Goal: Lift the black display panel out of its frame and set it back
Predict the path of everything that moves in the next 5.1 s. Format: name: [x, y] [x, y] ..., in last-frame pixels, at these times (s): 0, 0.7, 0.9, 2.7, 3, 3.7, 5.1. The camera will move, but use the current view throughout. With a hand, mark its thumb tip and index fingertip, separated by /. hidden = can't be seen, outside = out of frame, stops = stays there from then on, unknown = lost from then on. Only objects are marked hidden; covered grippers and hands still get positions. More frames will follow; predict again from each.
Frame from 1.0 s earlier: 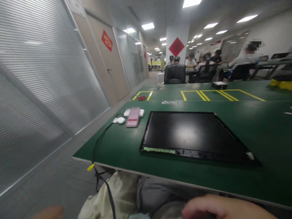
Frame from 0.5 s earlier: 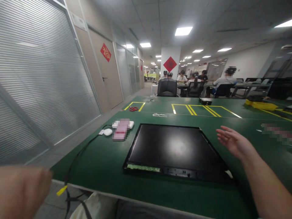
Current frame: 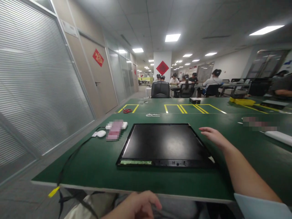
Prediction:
left hand: [158, 208]/[163, 198] [131, 135]/[132, 133] [132, 137]/[134, 132] unknown
right hand: [202, 132]/[199, 130] [196, 139]/[192, 134] [195, 139]/[192, 135] [195, 138]/[193, 136] [195, 138]/[193, 136] [196, 132]/[194, 129] unknown

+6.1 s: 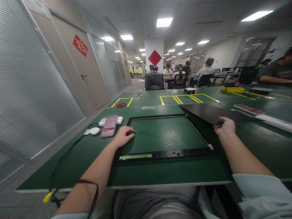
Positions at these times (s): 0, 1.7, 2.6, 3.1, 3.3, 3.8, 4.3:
black display panel: [214, 113] [209, 114] [210, 113] [184, 107] [171, 114] [160, 125] [157, 131]
left hand: [135, 134]/[135, 133] [132, 133]/[135, 129] [129, 135]/[132, 126] [126, 121]/[127, 120] [119, 115]/[129, 119] [126, 125]/[127, 122] [125, 124]/[121, 126]
right hand: [218, 118]/[223, 116] [208, 121]/[207, 119] [214, 118]/[217, 116] [212, 115]/[213, 111] [208, 116]/[205, 112] [197, 124]/[193, 121] [199, 124]/[197, 122]

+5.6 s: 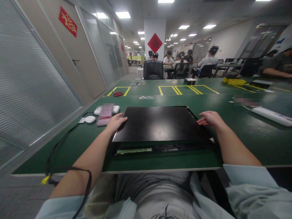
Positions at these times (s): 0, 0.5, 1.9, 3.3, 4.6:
right hand: [199, 116]/[198, 115] [199, 116]/[198, 116] [198, 118]/[197, 117] [195, 120]/[193, 119] [195, 120]/[193, 120]

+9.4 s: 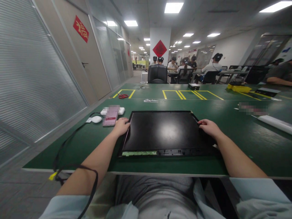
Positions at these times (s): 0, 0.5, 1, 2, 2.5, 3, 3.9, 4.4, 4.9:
black display panel: [164, 130] [163, 127] [163, 126] [163, 125] [163, 123] [166, 116] [178, 117] [213, 105] [226, 111]
left hand: [130, 123]/[131, 122] [133, 121]/[131, 115] [132, 116]/[129, 113] [131, 115]/[135, 112] [133, 118]/[134, 110] [129, 114]/[129, 105] [130, 114]/[132, 113] [128, 125]/[134, 121] [128, 127]/[135, 122]
right hand: [200, 127]/[197, 124] [200, 126]/[198, 125] [200, 126]/[197, 125] [200, 126]/[197, 124] [199, 123]/[197, 122] [202, 117]/[202, 110] [214, 117]/[211, 110] [222, 115]/[232, 114] [234, 118]/[244, 117]

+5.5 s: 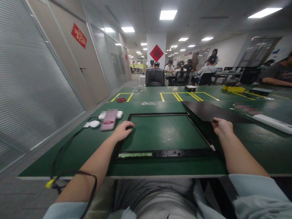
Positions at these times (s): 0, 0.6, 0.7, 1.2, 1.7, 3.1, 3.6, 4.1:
black display panel: [215, 112] [211, 113] [211, 113] [208, 112] [203, 110] [171, 118] [171, 117] [174, 116]
left hand: [132, 130]/[135, 128] [132, 129]/[135, 128] [132, 130]/[135, 128] [133, 129]/[135, 128] [134, 127]/[135, 127] [127, 119]/[127, 117] [129, 120]/[129, 118] [130, 120]/[130, 117]
right hand: [211, 119]/[219, 118] [211, 123]/[218, 121] [211, 123]/[217, 121] [206, 122]/[211, 120] [205, 119]/[210, 118] [199, 123]/[198, 117] [197, 120]/[195, 116] [206, 118]/[206, 117]

